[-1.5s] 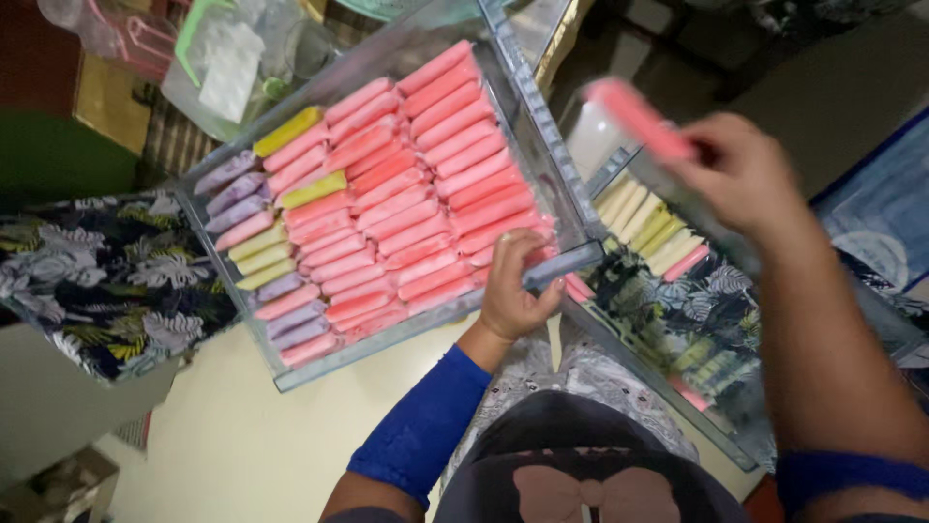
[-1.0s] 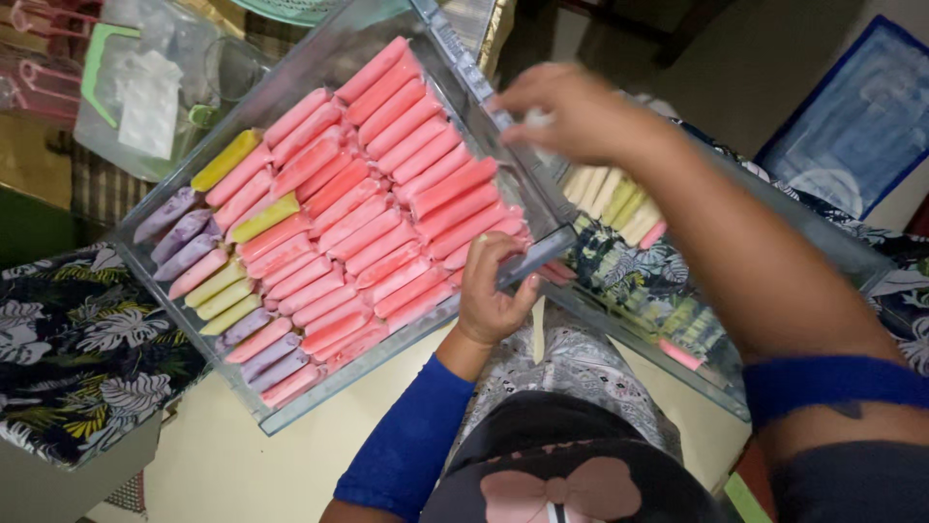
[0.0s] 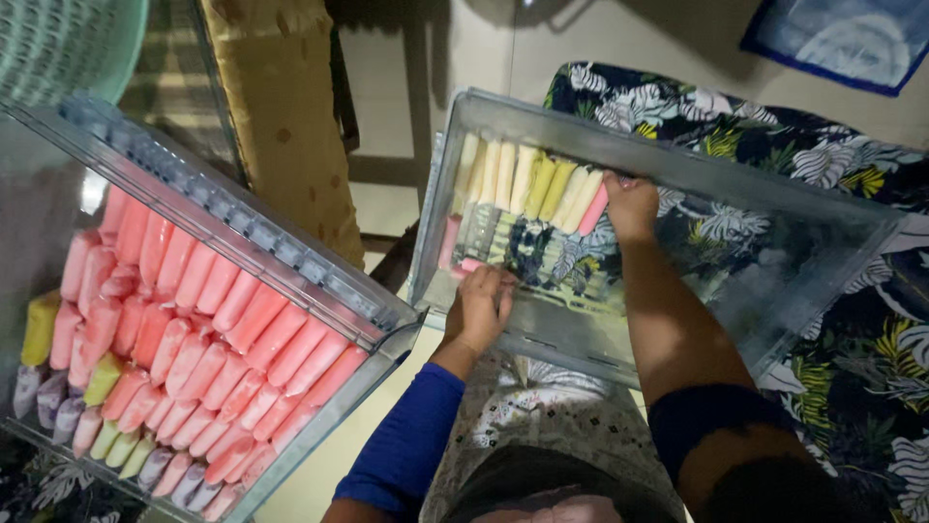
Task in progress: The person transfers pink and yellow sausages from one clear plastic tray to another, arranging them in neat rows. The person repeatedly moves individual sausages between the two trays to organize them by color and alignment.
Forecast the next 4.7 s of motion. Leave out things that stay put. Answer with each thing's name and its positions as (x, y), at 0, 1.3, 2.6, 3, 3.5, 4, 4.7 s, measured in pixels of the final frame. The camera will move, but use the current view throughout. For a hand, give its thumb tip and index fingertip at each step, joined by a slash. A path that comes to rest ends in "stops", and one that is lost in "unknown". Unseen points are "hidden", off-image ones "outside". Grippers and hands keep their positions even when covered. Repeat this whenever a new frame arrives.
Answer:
pink sausage-shaped ice pop: (594, 208) (561, 298) (561, 298) (553, 302) (561, 264) (576, 192) (378, 235)
cream sausage-shaped ice pop: (582, 200) (580, 205) (576, 293) (558, 292) (558, 293) (598, 182) (234, 284)
left hand: (508, 292)/(508, 278) (522, 301)/(517, 284) (525, 304)/(524, 281) (524, 298)/(522, 278) (528, 291)/(526, 276) (448, 453)/(450, 426) (302, 437)/(286, 415)
right hand: (601, 160)/(618, 178) (600, 162)/(613, 180) (602, 261)/(615, 260) (553, 316)/(563, 287) (549, 304)/(578, 315) (617, 196)/(604, 147) (275, 264)/(277, 246)

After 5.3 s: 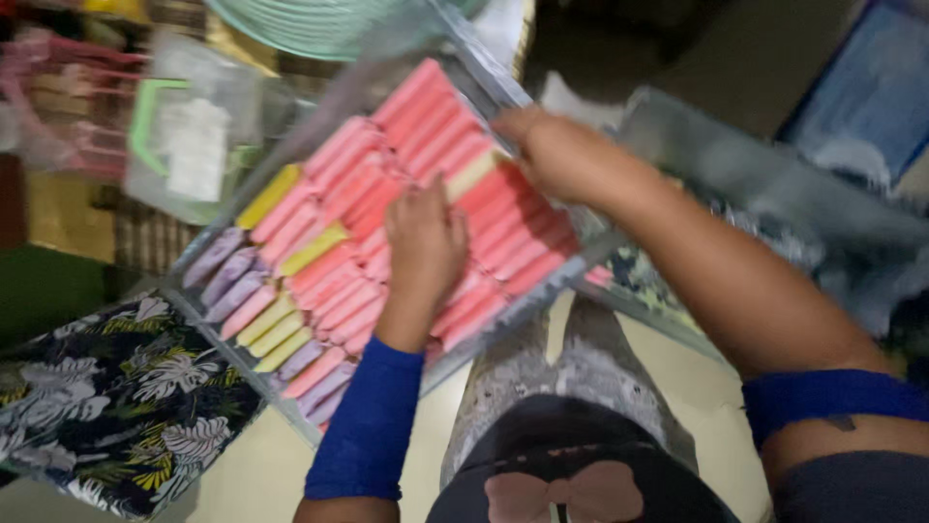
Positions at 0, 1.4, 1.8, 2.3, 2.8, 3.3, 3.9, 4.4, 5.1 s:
pink sausage-shaped ice pop: (598, 275) (598, 275) (598, 275) (598, 275) (591, 239) (576, 216) (541, 163) hidden hidden
pink sausage-shaped ice pop: hidden hidden (578, 298) (575, 299) hidden hidden (779, 191) (602, 77) (453, 162)
left hand: (455, 212)/(438, 171) (577, 289)/(580, 269) (571, 295)/(577, 272) (576, 299)/(582, 276) (585, 258)/(569, 260) (608, 224)/(606, 220) (534, 183)/(521, 157) (456, 171)/(455, 169) (466, 241)/(453, 216)
right hand: (526, 157)/(496, 126) (578, 309)/(580, 305) (574, 310)/(579, 314) (583, 314)/(579, 312) (574, 310)/(574, 305) (584, 303)/(582, 299) (786, 208)/(763, 215) (645, 116)/(634, 94) (522, 92)/(497, 78)

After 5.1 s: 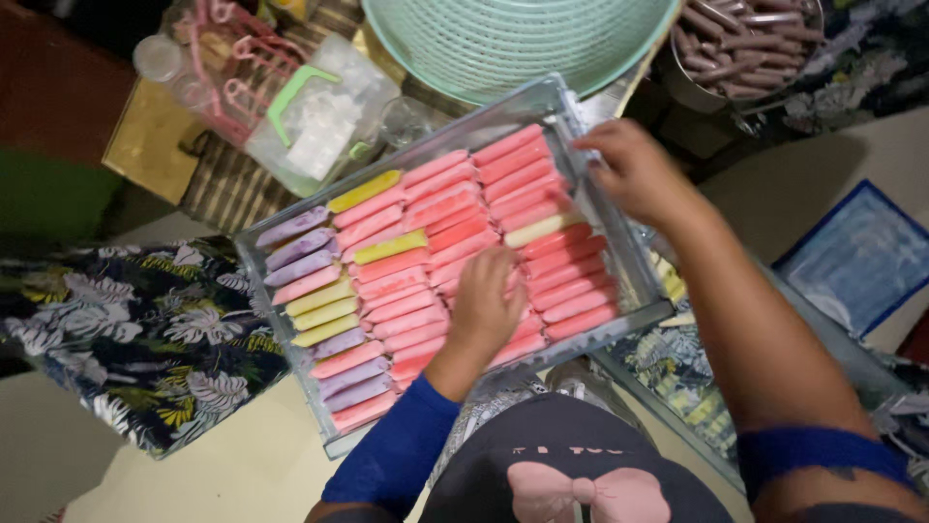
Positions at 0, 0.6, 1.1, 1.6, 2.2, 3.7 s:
pale pink sausage-shaped ice pop: (578, 300) (578, 300) (578, 300) (575, 303) (602, 334) hidden
left hand: (521, 280)/(516, 255) (637, 384)/(647, 371) (522, 373)/(527, 360) (537, 382)/(536, 368) (580, 377)/(577, 362) (427, 188)/(428, 177)
right hand: (599, 173)/(581, 156) (649, 343)/(648, 338) (566, 317)/(566, 293) (557, 302)/(561, 297) (586, 351)/(588, 352) (807, 362)/(819, 343)

